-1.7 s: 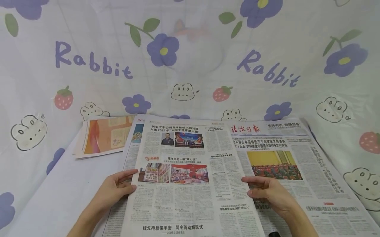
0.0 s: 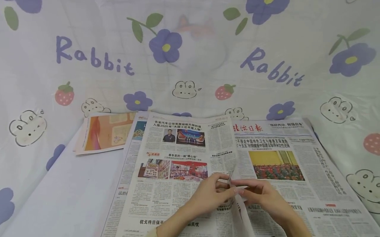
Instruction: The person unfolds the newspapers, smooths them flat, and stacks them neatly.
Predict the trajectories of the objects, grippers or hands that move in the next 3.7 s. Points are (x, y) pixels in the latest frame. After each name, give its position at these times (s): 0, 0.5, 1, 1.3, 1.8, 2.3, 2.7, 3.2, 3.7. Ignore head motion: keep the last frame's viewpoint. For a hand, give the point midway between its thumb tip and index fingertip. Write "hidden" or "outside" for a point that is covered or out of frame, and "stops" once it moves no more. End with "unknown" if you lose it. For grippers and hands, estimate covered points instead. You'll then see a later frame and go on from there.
large white newspaper with photos: (185, 175) (185, 175) (185, 176) (186, 176) (187, 176) (201, 176) (209, 176) (216, 177) (219, 179)
left hand: (233, 177) (230, 177) (227, 186) (228, 187) (227, 187) (222, 181) (216, 179) (210, 181) (197, 175)
right hand: (235, 178) (235, 177) (238, 182) (240, 184) (241, 184) (250, 180) (256, 179) (260, 180) (266, 181)

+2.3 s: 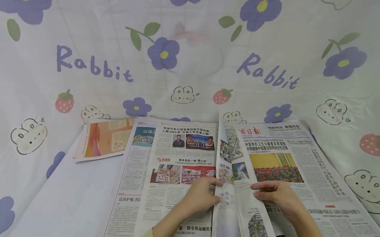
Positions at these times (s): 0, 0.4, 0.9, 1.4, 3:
large white newspaper with photos: (201, 180) (209, 180) (215, 180) (219, 181) (226, 184)
left hand: (222, 185) (216, 183) (210, 184) (197, 179) (129, 187)
right hand: (249, 183) (255, 182) (259, 183) (266, 184) unknown

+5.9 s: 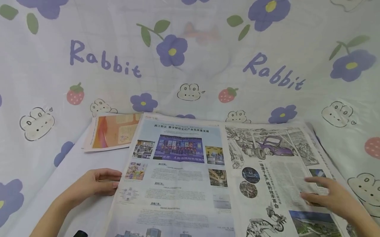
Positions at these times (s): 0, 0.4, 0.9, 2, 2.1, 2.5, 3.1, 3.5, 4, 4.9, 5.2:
orange and red folded newspaper: (113, 132) (113, 132) (113, 132) (115, 132) (115, 132) (114, 132) (115, 138) (114, 145) stops
left hand: (130, 174) (124, 167) (103, 153) (104, 144) (104, 145) (101, 140) (108, 152) (103, 161) (108, 153) (108, 158) (111, 160)
right hand: (295, 183) (242, 181) unknown

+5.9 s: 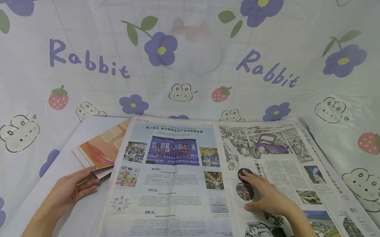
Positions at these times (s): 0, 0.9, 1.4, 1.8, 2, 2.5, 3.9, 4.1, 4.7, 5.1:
orange and red folded newspaper: (103, 150) (95, 172) (95, 172) (96, 172) (96, 170) (88, 151) (100, 144) (118, 146) (175, 179) (187, 184)
left hand: (105, 164) (95, 185) (81, 178) (91, 178) (89, 177) (74, 171) (81, 164) (100, 165) (156, 189) unknown
right hand: (239, 184) (239, 183) (239, 183) (240, 183) (240, 183) (239, 183) (239, 182) (237, 178) (223, 184) (220, 187)

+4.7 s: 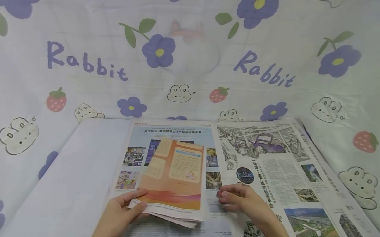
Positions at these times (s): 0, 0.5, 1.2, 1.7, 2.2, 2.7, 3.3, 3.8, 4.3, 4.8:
orange and red folded newspaper: (174, 179) (186, 184) (181, 184) (180, 184) (180, 183) (180, 183) (180, 182) (187, 178) (198, 178) (194, 183)
right hand: (222, 183) (218, 187) (212, 193) (209, 192) (215, 186) (212, 186) (206, 192) (211, 193) (228, 186) (242, 186)

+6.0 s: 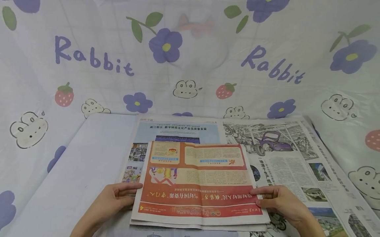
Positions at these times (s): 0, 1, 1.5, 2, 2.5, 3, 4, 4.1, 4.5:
left hand: (149, 184) (148, 183) (151, 190) (154, 191) (151, 185) (148, 180) (149, 179) (150, 179) (150, 176)
right hand: (249, 189) (249, 188) (249, 187) (249, 186) (250, 183) (253, 180) (254, 179) (255, 178) (267, 175)

